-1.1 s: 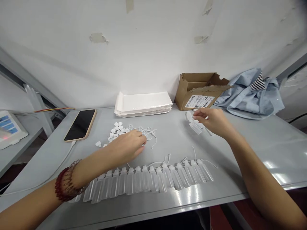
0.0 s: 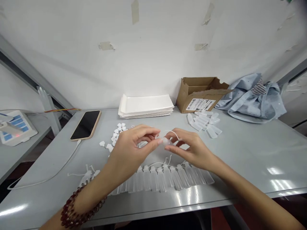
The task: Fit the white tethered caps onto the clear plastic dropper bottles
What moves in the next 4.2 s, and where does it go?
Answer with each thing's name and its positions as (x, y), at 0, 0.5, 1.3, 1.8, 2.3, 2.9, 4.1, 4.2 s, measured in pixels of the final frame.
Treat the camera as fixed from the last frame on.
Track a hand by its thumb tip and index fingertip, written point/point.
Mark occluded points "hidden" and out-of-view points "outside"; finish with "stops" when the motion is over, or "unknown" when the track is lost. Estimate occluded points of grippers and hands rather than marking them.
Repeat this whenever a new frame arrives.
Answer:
clear plastic dropper bottle: (166, 142) (163, 149) (174, 165) (186, 171) (219, 167) (213, 168) (214, 171) (214, 171)
white cap tether: (173, 134) (171, 140) (171, 151) (171, 158) (204, 162) hidden (215, 160) (215, 160)
left hand: (161, 139)/(161, 133) (165, 149)/(165, 151) (169, 156)/(174, 155) (189, 169)/(185, 150) (171, 145)/(163, 132) (153, 130)/(146, 123) (149, 137)/(149, 142) (150, 137)/(149, 143)
right hand: (166, 148)/(165, 143) (163, 155)/(170, 135) (174, 190)/(162, 155) (188, 190)/(183, 166) (220, 181)/(215, 160) (213, 184)/(210, 159) (196, 124)/(196, 123) (196, 125)/(195, 124)

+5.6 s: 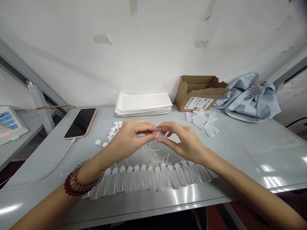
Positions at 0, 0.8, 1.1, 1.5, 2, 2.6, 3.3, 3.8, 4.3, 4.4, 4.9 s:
clear plastic dropper bottle: (162, 136) (169, 133) (164, 137) (144, 142) (126, 141) (131, 147) (133, 153) (132, 154) stops
white cap tether: (156, 137) (168, 114) (165, 116) (151, 122) (133, 123) (142, 136) (142, 143) (143, 146) stops
pile of white tethers: (152, 148) (152, 148) (152, 148) (144, 140) (137, 132) (142, 124) stops
left hand: (159, 134)/(164, 135) (166, 139)/(165, 122) (165, 145)/(163, 123) (145, 149)/(147, 131) (128, 148)/(130, 131) (132, 154)/(136, 143) (133, 162)/(136, 152) (133, 161)/(137, 148) (133, 147)/(135, 140) (135, 141)/(137, 136) (130, 132)/(133, 130)
right hand: (160, 140)/(157, 129) (169, 128)/(161, 127) (164, 130)/(157, 132) (150, 139)/(145, 139) (138, 151)/(134, 148) (144, 131)/(141, 130) (148, 135)/(141, 140) (155, 125)/(149, 129) (161, 125)/(156, 124) (160, 125)/(156, 125) (152, 129)/(151, 129)

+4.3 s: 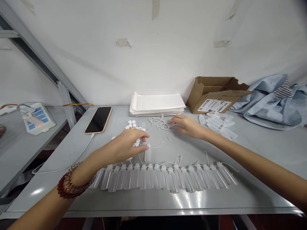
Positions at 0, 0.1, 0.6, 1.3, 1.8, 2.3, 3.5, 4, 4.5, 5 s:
clear plastic dropper bottle: hidden hidden hidden (202, 120) (203, 119) (185, 127) (170, 141) (163, 142) (165, 144) (159, 148)
white cap tether: hidden hidden hidden (154, 135) (161, 130) (162, 131) (166, 133) (168, 130) hidden hidden
left hand: (148, 146)/(149, 140) (150, 140)/(152, 135) (146, 131)/(148, 129) (152, 138)/(153, 136) (151, 138)/(151, 136) (155, 141)/(154, 139) (169, 153)/(171, 142) (162, 151)/(160, 137) (165, 154)/(161, 138) (149, 136)/(145, 124)
right hand: (174, 126)/(169, 125) (173, 126)/(168, 125) (165, 130)/(163, 130) (156, 136)/(156, 141) (200, 114)/(200, 114) (187, 125)/(186, 123) (167, 144)/(170, 141) (167, 148)/(165, 136) (166, 155)/(157, 136) (160, 158)/(155, 138)

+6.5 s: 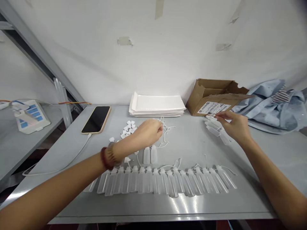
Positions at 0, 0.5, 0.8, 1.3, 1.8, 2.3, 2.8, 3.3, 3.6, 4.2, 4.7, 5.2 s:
clear plastic dropper bottle: hidden (212, 127) (212, 129) (184, 144) (176, 142) (179, 145) (176, 142) (176, 145) (178, 145) (180, 148) (178, 151) (170, 151)
white cap tether: hidden (171, 128) (173, 126) (180, 138) (174, 142) (168, 146) (170, 135) (171, 140) (172, 141) (179, 126) (191, 130) (182, 135)
left hand: (161, 132)/(161, 137) (173, 129)/(172, 132) (178, 124)/(175, 124) (184, 144)/(184, 144) (185, 146)/(179, 144) (176, 138)/(182, 141) (170, 136)/(171, 141) (174, 142)/(167, 152) (173, 144)/(165, 154) (166, 134)/(170, 130) (181, 162)/(184, 146) (168, 157)/(176, 145)
right hand: (217, 117)/(215, 118) (208, 129)/(207, 127) (210, 131)/(205, 125) (183, 151)/(186, 126) (178, 149)/(185, 125) (180, 150)/(185, 117) (176, 150)/(180, 127) (179, 150)/(176, 144) (179, 152)/(176, 144) (181, 142)/(176, 140) (181, 146)/(175, 146) (176, 147)/(167, 146)

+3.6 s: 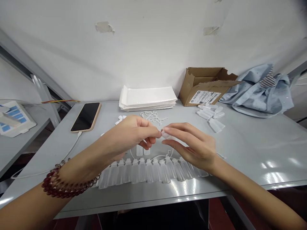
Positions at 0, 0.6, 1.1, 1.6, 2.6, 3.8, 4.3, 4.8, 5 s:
clear plastic dropper bottle: (167, 134) (170, 137) (167, 140) (162, 142) (160, 142) (153, 146) stops
white cap tether: (161, 131) (167, 116) (179, 118) (172, 125) hidden hidden (160, 137) stops
left hand: (161, 133)/(153, 144) (153, 124)/(157, 120) (169, 150)/(171, 134) (158, 147)/(165, 134) (159, 150)/(162, 134) (157, 155)/(156, 137) (149, 125)/(151, 124) (153, 119)/(152, 121) (152, 120)/(151, 123)
right hand: (167, 140)/(161, 132) (169, 130)/(163, 130) (168, 135)/(163, 135) (166, 137)/(156, 137) (167, 133)/(162, 137) (157, 139)/(154, 139) (203, 108)/(200, 109) (209, 110)/(206, 111) (202, 115)/(201, 114)

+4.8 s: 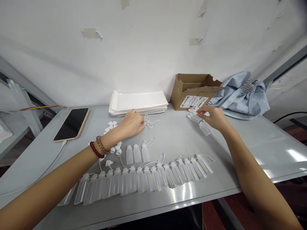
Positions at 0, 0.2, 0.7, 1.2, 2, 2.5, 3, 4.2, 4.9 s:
clear plastic dropper bottle: (194, 118) (194, 118) (177, 122) (157, 142) (153, 141) (156, 144) (154, 141) (157, 148) (152, 150)
white cap tether: hidden (146, 124) (151, 118) (165, 133) (167, 131) (162, 137) (163, 138) (164, 153) (158, 143)
left hand: (144, 124)/(143, 126) (143, 125)/(143, 128) (145, 121)/(144, 123) (154, 139)/(152, 135) (153, 140)/(152, 136) (157, 155)/(155, 133) (154, 150)/(152, 129) (155, 155)/(159, 142) (151, 157)/(155, 142)
right hand: (198, 114)/(195, 115) (192, 118)/(191, 118) (175, 124)/(173, 118) (156, 148)/(162, 144) (154, 149)/(170, 140) (155, 144)/(165, 127) (168, 124)/(157, 130) (159, 142)/(156, 139) (165, 141)/(158, 147)

